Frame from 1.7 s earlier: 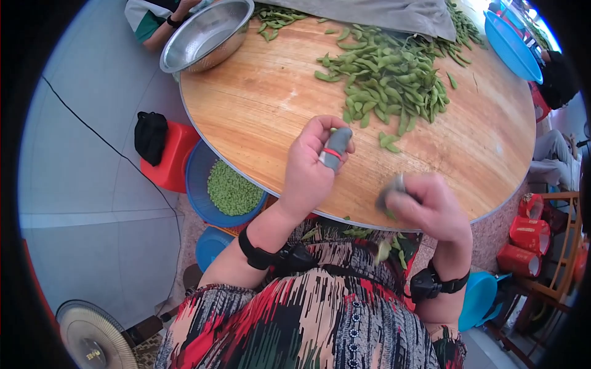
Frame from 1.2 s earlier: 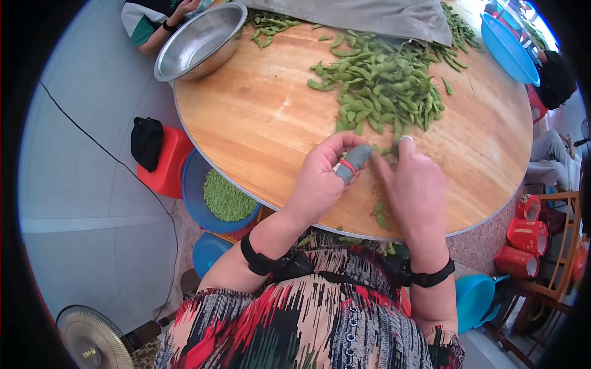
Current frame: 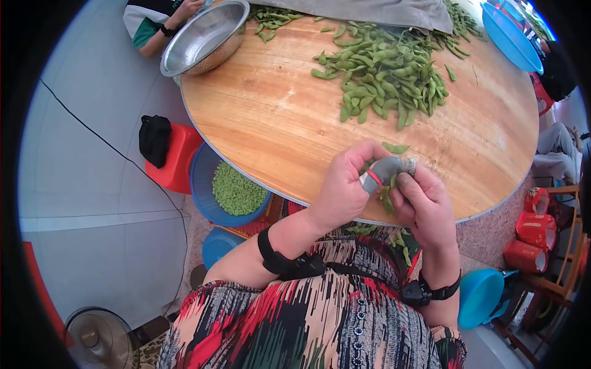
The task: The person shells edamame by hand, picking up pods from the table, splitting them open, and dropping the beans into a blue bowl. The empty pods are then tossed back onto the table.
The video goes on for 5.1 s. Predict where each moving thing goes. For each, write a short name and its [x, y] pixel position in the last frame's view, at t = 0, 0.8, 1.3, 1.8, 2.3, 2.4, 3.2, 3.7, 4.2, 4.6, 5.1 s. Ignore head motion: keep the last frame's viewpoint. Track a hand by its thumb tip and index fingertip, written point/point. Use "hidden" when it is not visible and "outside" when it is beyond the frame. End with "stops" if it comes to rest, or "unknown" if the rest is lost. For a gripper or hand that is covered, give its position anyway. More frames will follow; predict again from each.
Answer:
small black-handled knife: [406, 196] [413, 159] [425, 184] [405, 181] [416, 174] [417, 180] [427, 162] [422, 205] [426, 155] [427, 132] [420, 184]
green edamame pod: [392, 183] [379, 170] [395, 182] [395, 182] [395, 182] [395, 182] [395, 182] hidden hidden hidden hidden
green edamame pod: [395, 148] [392, 147] [393, 147] [394, 146] [396, 165] [390, 149] [394, 160] [390, 158] hidden hidden hidden
green edamame pod: hidden hidden hidden hidden hidden hidden [400, 115] [400, 115] [400, 115] [410, 117] [403, 144]
handful of shelled green beans: hidden hidden hidden [364, 153] [378, 156] [380, 156] [375, 163] [274, 162] [197, 166] hidden hidden
left hand: [393, 168]/[392, 166] [375, 170]/[386, 160] [395, 173]/[400, 155] [395, 156]/[395, 143] [405, 150]/[403, 157] [408, 163]/[402, 158] [385, 172]/[396, 141] [388, 178]/[414, 159] [184, 148]/[183, 137] [203, 153]/[198, 133] [399, 139]/[398, 138]
right hand: [403, 175]/[393, 178] [404, 153]/[408, 149] [422, 154]/[412, 165] [407, 168]/[402, 181] [401, 173]/[395, 174] [403, 171]/[401, 173] [409, 157]/[409, 157] [419, 155]/[415, 160] [403, 152]/[415, 150] [420, 129]/[429, 131] [419, 164]/[410, 179]

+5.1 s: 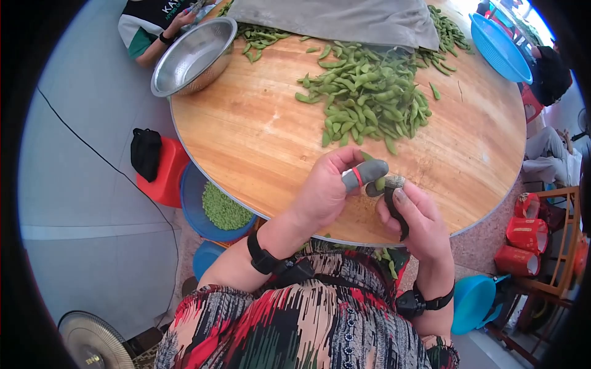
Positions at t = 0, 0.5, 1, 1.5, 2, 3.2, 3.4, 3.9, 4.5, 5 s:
small black-handled knife: [395, 210] [394, 212] [394, 212] [392, 222] [407, 195] [401, 150] [413, 165] [403, 207] [383, 227] [391, 220]
green edamame pod: [377, 175] [379, 186] [370, 178] [378, 194] [382, 176] hidden hidden hidden hidden hidden
green edamame pod: hidden hidden hidden hidden hidden hidden [368, 174] [378, 179] [365, 209] [368, 177]
left hand: [375, 169]/[375, 167] [379, 181]/[385, 178] [376, 177]/[377, 176] [376, 188]/[383, 190] [385, 188]/[390, 162] [323, 143]/[346, 128] [355, 162]/[378, 148] [370, 174]/[376, 167] [364, 194]/[371, 201] [371, 190]/[374, 177]
right hand: [395, 191]/[386, 205] [391, 185]/[380, 189] [395, 192]/[384, 208] [389, 198]/[376, 205] [389, 188]/[386, 191] [391, 156]/[401, 152] [407, 162]/[414, 160] [406, 182]/[395, 189] [379, 204]/[369, 210] [384, 192]/[376, 200]

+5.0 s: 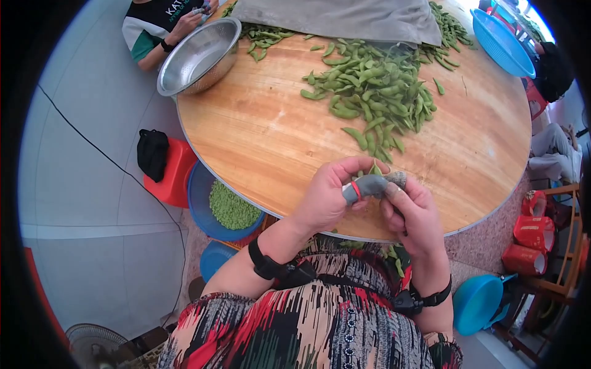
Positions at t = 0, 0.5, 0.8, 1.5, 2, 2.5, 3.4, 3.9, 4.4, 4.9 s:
small black-handled knife: [399, 214] [391, 200] [387, 191] [385, 185] [386, 197] [386, 211] [401, 174] [410, 200] [395, 214] [406, 195]
green edamame pod: [375, 171] [369, 184] hidden hidden hidden hidden hidden hidden hidden hidden
green edamame pod: [381, 156] [381, 156] [381, 156] [372, 163] [379, 189] [373, 193] hidden hidden hidden hidden
green edamame pod: hidden hidden hidden hidden [385, 164] [385, 164] [386, 162] [382, 168] [381, 175] [379, 175]
handful of shelled green beans: hidden hidden hidden hidden hidden [350, 174] [354, 177] [356, 179] [362, 180] [362, 178]
left hand: [378, 184]/[381, 171] [370, 164]/[376, 162] [366, 166]/[378, 156] [331, 156]/[340, 147] [373, 194]/[381, 179] [371, 179]/[371, 170] [388, 230]/[399, 218] [386, 183]/[383, 180] [383, 181]/[381, 179] [386, 190]/[384, 181]
right hand: [392, 186]/[384, 193] [374, 188]/[382, 193] [376, 181]/[382, 183] [372, 186]/[382, 176] [394, 186]/[384, 183] [387, 192]/[379, 207] [393, 175]/[401, 165] [415, 173]/[399, 177] [393, 194]/[382, 194] [392, 188]/[385, 184]

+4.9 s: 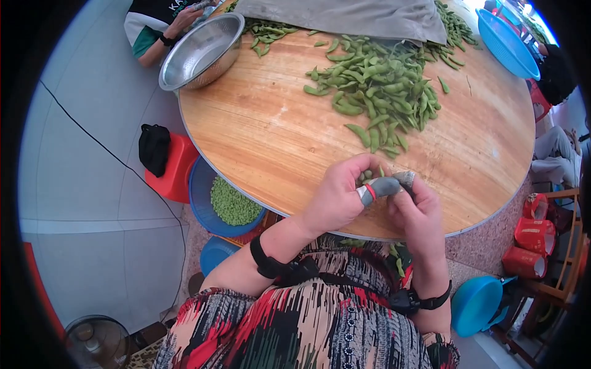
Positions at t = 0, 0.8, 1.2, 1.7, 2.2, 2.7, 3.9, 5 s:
small black-handled knife: [409, 194] hidden hidden [405, 190] [404, 191] [416, 162] [394, 205] [397, 209]
green edamame pod: [381, 173] [395, 211] [395, 188] [375, 193] hidden hidden hidden hidden
green edamame pod: [390, 150] [390, 150] [390, 150] [390, 150] [390, 150] [393, 151] [381, 182] [385, 180]
handful of shelled green beans: [365, 175] [371, 182] [374, 186] [370, 179] [365, 173] [356, 157] hidden hidden
left hand: [388, 188]/[387, 179] [374, 205]/[400, 194] [380, 196]/[392, 182] [379, 183]/[383, 168] [385, 175]/[388, 171] [372, 165]/[374, 157] [376, 167]/[381, 164] [375, 168]/[382, 164]
right hand: [395, 186]/[387, 182] [403, 186]/[397, 191] [403, 175]/[401, 187] [387, 184]/[388, 179] [388, 183]/[389, 178] [404, 158]/[408, 148] [392, 182]/[381, 182] [392, 181]/[383, 192]

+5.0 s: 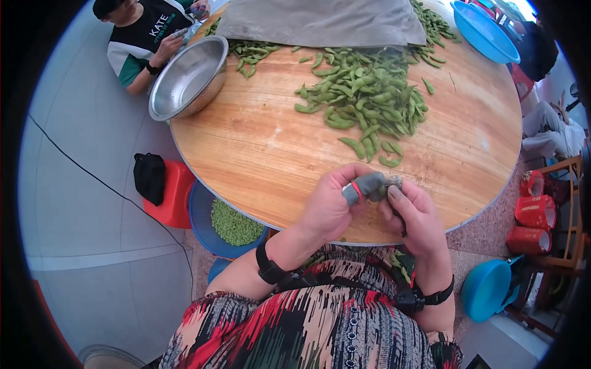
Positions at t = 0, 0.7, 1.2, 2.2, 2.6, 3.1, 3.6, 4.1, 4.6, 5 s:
small black-handled knife: [398, 214] [396, 220] [390, 222] hidden hidden [397, 212] [408, 199] [414, 192] [397, 211] [395, 216]
green edamame pod: [389, 162] [389, 162] [389, 162] [389, 160] [392, 188] [381, 171] [383, 175] [395, 179] [378, 191] [378, 201]
left hand: [374, 179]/[379, 175] [377, 189]/[380, 192] [374, 180]/[379, 183] [378, 209]/[393, 190] [382, 192]/[392, 172] [379, 184]/[385, 174] [386, 189]/[390, 182] [372, 180]/[379, 167] [376, 173]/[375, 170] [378, 184]/[376, 179]
right hand: [390, 189]/[383, 200] [393, 199]/[381, 200] [387, 200]/[375, 202] [395, 169]/[401, 162] [403, 183]/[395, 185] [395, 190]/[385, 197] [391, 194]/[383, 191] [398, 189]/[392, 190] [397, 190]/[390, 205] [392, 195]/[388, 212]

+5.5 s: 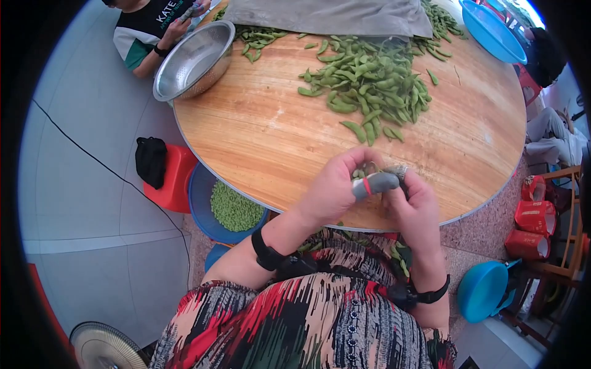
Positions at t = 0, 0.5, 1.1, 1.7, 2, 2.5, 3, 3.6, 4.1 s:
small black-handled knife: [404, 188] [399, 194] [393, 201] [396, 199] [405, 188] hidden hidden [423, 160] [406, 196]
green edamame pod: [355, 130] [357, 131] [374, 169] [380, 167] [376, 161] [389, 168] [391, 215] hidden hidden
green edamame pod: hidden hidden [380, 133] [380, 133] [380, 133] [380, 133] [380, 133] [402, 150] [388, 167]
left hand: [378, 173]/[383, 171] [355, 197]/[367, 195] [374, 158]/[376, 150] [381, 164]/[381, 164] [391, 171]/[390, 169] [397, 182]/[399, 151] [368, 157]/[368, 143] [380, 158]/[389, 144] [384, 161]/[387, 157]
right hand: [387, 178]/[381, 188] [364, 149]/[372, 142] [391, 177]/[383, 188] [392, 178]/[383, 183] [387, 178]/[380, 175] [419, 162]/[413, 160] [410, 186]/[401, 189] [411, 158]/[412, 158] [400, 175]/[391, 180]

